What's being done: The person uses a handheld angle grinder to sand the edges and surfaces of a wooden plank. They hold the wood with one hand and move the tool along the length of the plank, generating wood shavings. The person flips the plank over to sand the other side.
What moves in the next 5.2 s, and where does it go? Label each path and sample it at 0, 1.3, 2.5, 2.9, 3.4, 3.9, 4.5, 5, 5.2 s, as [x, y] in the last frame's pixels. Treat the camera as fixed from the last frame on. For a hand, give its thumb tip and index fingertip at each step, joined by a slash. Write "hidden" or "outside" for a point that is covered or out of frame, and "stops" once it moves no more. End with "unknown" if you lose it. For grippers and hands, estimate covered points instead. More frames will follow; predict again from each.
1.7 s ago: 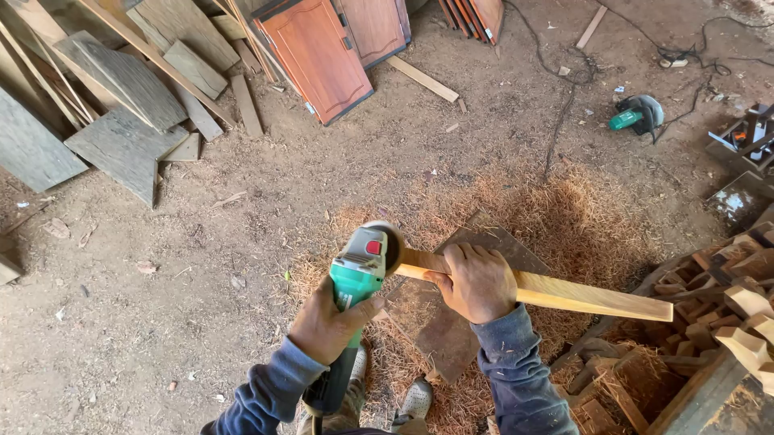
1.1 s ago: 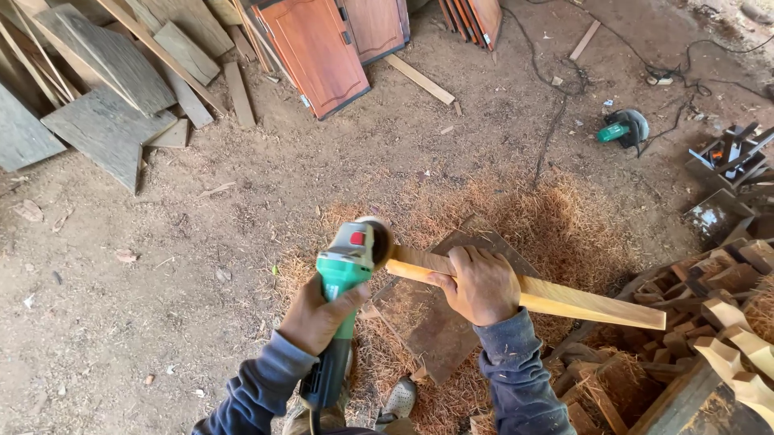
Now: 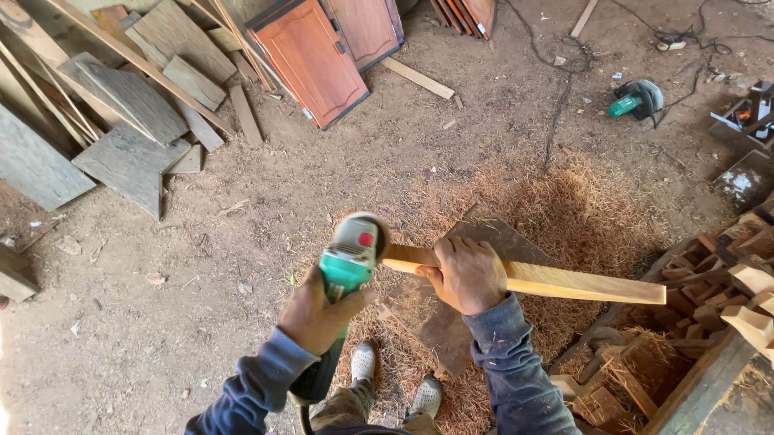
tapered light wooden plank: [514, 277] [493, 277] [498, 275] [509, 280] [499, 279] [507, 279] [517, 284] [512, 282] [511, 282]
left hand: [370, 295]/[352, 275] [352, 282]/[361, 277] [359, 288]/[363, 279] [375, 301]/[354, 287] [339, 285]/[344, 285] [378, 298]/[350, 287] [380, 298]/[353, 287] [368, 295]/[357, 283] [367, 293]/[356, 277]

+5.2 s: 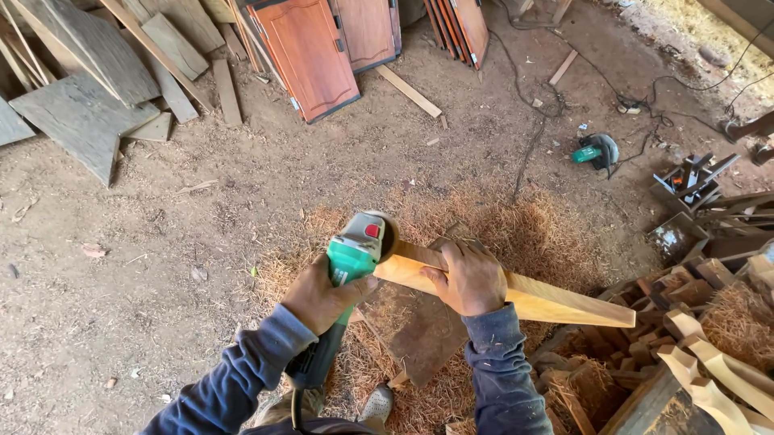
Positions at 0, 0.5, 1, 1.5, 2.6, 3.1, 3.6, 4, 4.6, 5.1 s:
green angle grinder: [342, 286] [341, 284] [343, 286] [344, 292] [357, 295] [363, 296] [364, 295] [358, 295] [359, 296] [365, 300]
tapered light wooden plank: [503, 289] [505, 288] [496, 286] [478, 283] [487, 281] [486, 282] [492, 282] [498, 280] [507, 287] [521, 289]
left hand: [376, 284]/[358, 269] [372, 278]/[361, 266] [368, 276]/[360, 272] [348, 268]/[357, 285] [356, 270]/[374, 286] [362, 269]/[378, 286] [366, 270]/[380, 286] [362, 270]/[375, 289] stops
right hand: [421, 271]/[446, 256] [423, 269]/[448, 258] [420, 268]/[446, 256] [428, 268]/[454, 256] [440, 268]/[467, 251] [440, 269]/[466, 250] [444, 270]/[470, 256] [441, 269]/[469, 258] [441, 275]/[464, 256] [446, 274]/[475, 263]

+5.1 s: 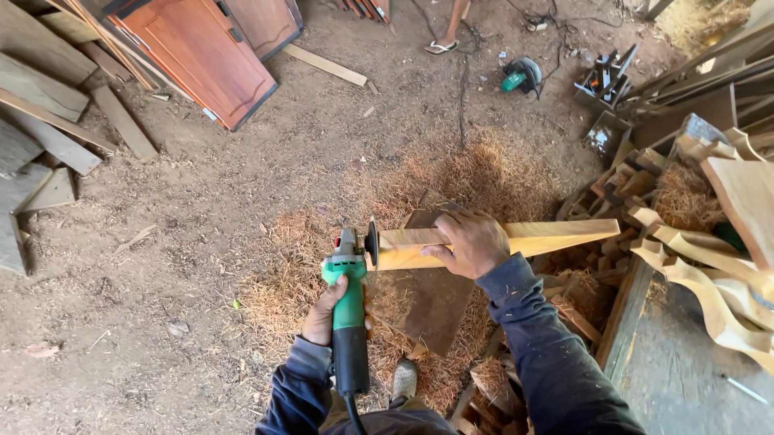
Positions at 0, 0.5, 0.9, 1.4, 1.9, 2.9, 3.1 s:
green angle grinder: [350, 302] [353, 305] [351, 306] [359, 306] [365, 306] [361, 308] [359, 309]
tapered light wooden plank: [493, 242] [492, 244] [479, 243] [480, 256] [475, 252] [473, 244] [469, 245]
left hand: [339, 278]/[361, 290] [347, 281]/[364, 290] [346, 283]/[361, 295] [353, 283]/[374, 289] [360, 282]/[376, 293] [355, 287]/[374, 301] [355, 287]/[369, 293]

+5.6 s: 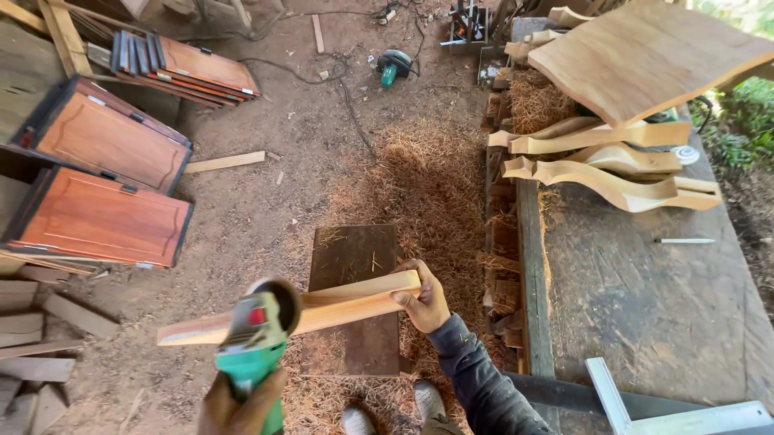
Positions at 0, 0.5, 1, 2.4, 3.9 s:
green angle grinder: hidden [345, 328] [360, 327] [240, 369] [236, 369]
tapered light wooden plank: [296, 313] [302, 310] [312, 312] [308, 303] [299, 305]
right hand: [392, 298]/[397, 274] [390, 298]/[395, 278] [394, 295]/[398, 276] [365, 292]/[382, 273] [366, 305]/[381, 288]

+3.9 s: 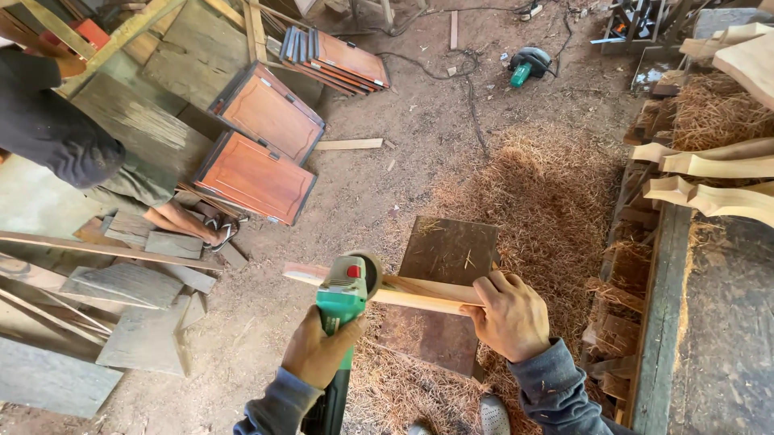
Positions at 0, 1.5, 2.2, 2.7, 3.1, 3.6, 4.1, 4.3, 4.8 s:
green angle grinder: [336, 332] [328, 334] [366, 342] [330, 333] [313, 332] [333, 334] [337, 335] [323, 333] [298, 330]
tapered light wooden plank: [399, 291] [402, 293] [406, 294] [401, 295] [401, 294] [401, 293] [405, 295] [406, 296] [433, 293]
left hand: [361, 322]/[346, 317] [354, 324]/[342, 317] [395, 340]/[378, 323] [354, 323]/[344, 315] [337, 318]/[326, 312] [357, 325]/[348, 316] [363, 329]/[353, 319] [346, 322]/[333, 316] [322, 324]/[312, 306]
right hand: [462, 309]/[483, 296] [467, 309]/[487, 294] [468, 308]/[489, 292] [467, 308]/[488, 292] [469, 309]/[489, 290] [466, 310]/[489, 294] [469, 311]/[491, 295] [469, 312]/[489, 293] [509, 299]/[525, 286]

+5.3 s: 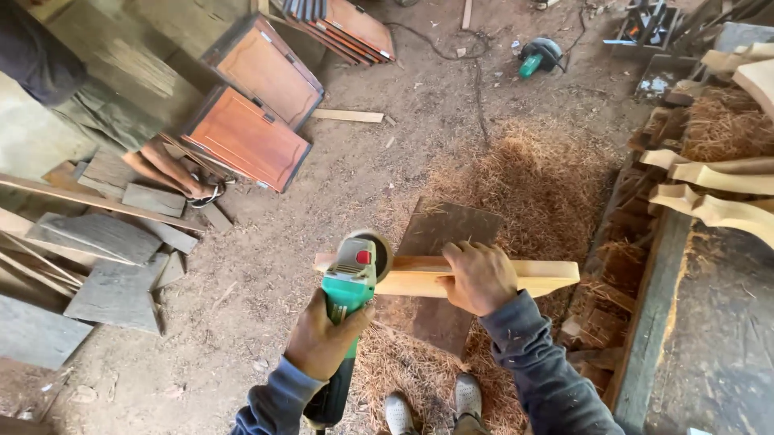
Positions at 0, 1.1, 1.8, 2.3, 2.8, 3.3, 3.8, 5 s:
green angle grinder: [341, 317] [322, 318] [338, 329] [322, 324] [326, 333] [334, 333] [318, 327] [305, 332]
tapered light wooden plank: [447, 275] [447, 280] [458, 284] [460, 283] stops
left hand: [369, 312]/[355, 297] [348, 309]/[328, 302] [362, 322]/[346, 313] [347, 317]/[328, 309] [349, 324]/[328, 317] [359, 326]/[340, 313] [340, 319]/[328, 312] [325, 316]/[321, 311]
right hand: [438, 280]/[457, 265] [432, 283]/[448, 268] [410, 287]/[425, 273] [411, 288]/[426, 277] [412, 288]/[427, 276] [413, 288]/[428, 274] stops

